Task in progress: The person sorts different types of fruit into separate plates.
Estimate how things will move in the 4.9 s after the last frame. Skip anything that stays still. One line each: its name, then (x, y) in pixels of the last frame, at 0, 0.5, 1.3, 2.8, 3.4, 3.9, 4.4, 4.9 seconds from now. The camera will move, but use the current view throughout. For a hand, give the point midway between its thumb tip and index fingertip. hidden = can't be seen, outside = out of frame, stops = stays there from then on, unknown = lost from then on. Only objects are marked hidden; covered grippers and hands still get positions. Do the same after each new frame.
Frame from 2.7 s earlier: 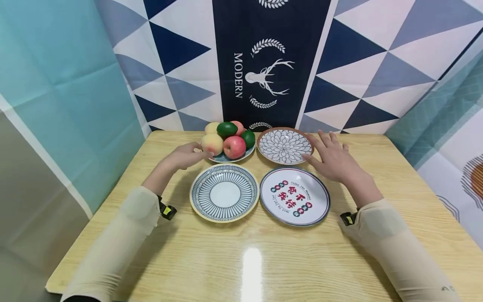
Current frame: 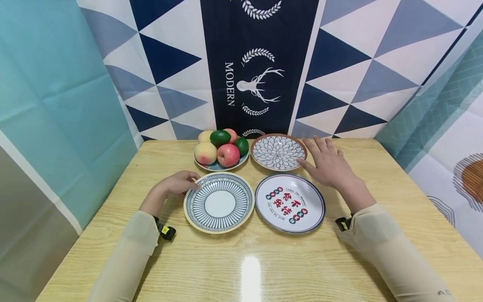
right hand: (308, 150) (307, 148) (298, 139) (253, 139) (241, 136) (235, 131) (228, 130) (225, 131)

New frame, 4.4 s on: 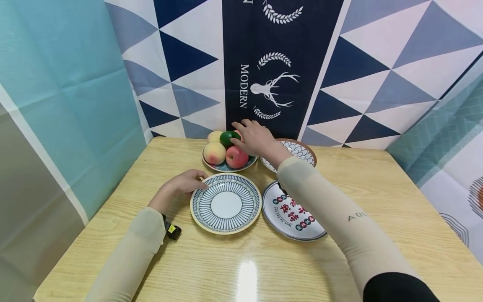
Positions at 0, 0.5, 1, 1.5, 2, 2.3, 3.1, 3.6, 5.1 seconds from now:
right hand: (240, 131) (237, 132) (233, 135) (232, 136) stops

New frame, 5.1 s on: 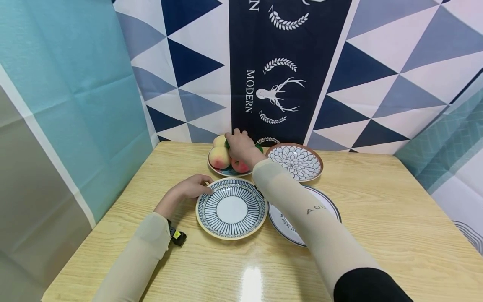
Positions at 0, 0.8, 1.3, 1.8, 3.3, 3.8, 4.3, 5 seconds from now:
green lime: (227, 145) (227, 146) (227, 145) (229, 144) (222, 147) (222, 158) (223, 169) (225, 185)
right hand: (237, 144) (236, 145) (236, 146) (238, 144) (226, 147) (225, 158) (228, 170) (232, 185)

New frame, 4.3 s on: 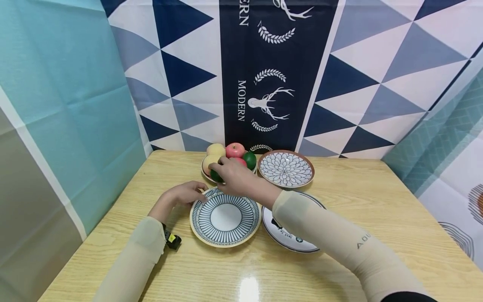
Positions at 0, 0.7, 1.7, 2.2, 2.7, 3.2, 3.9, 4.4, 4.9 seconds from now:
green lime: (217, 175) (219, 192) (219, 197) (218, 199) (218, 200) (220, 200) (220, 199) (226, 198) (226, 198)
right hand: (222, 176) (226, 191) (226, 197) (226, 199) (225, 200) (226, 200) (225, 199) (224, 192) (230, 177)

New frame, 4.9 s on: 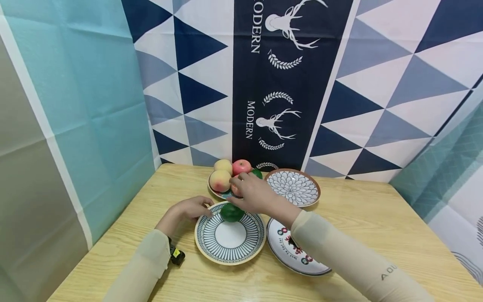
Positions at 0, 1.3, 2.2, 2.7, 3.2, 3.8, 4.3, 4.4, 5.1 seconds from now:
right hand: (237, 191) (258, 169) (263, 168) (260, 169) (259, 171) (261, 176) stops

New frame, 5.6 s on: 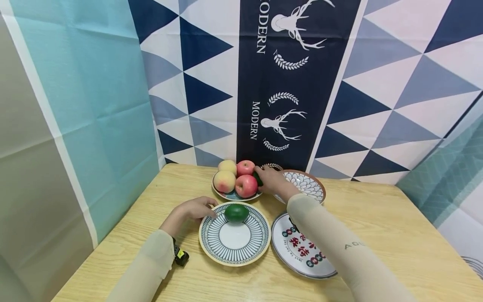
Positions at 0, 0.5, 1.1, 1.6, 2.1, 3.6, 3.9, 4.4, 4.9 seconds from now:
green lime: (258, 179) (258, 178) (261, 177) (264, 176) (266, 176) (255, 216) (254, 225) (252, 232) (251, 236)
right hand: (264, 179) (264, 179) (267, 178) (268, 178) (269, 177) (257, 219) (257, 226) (256, 234) (253, 238)

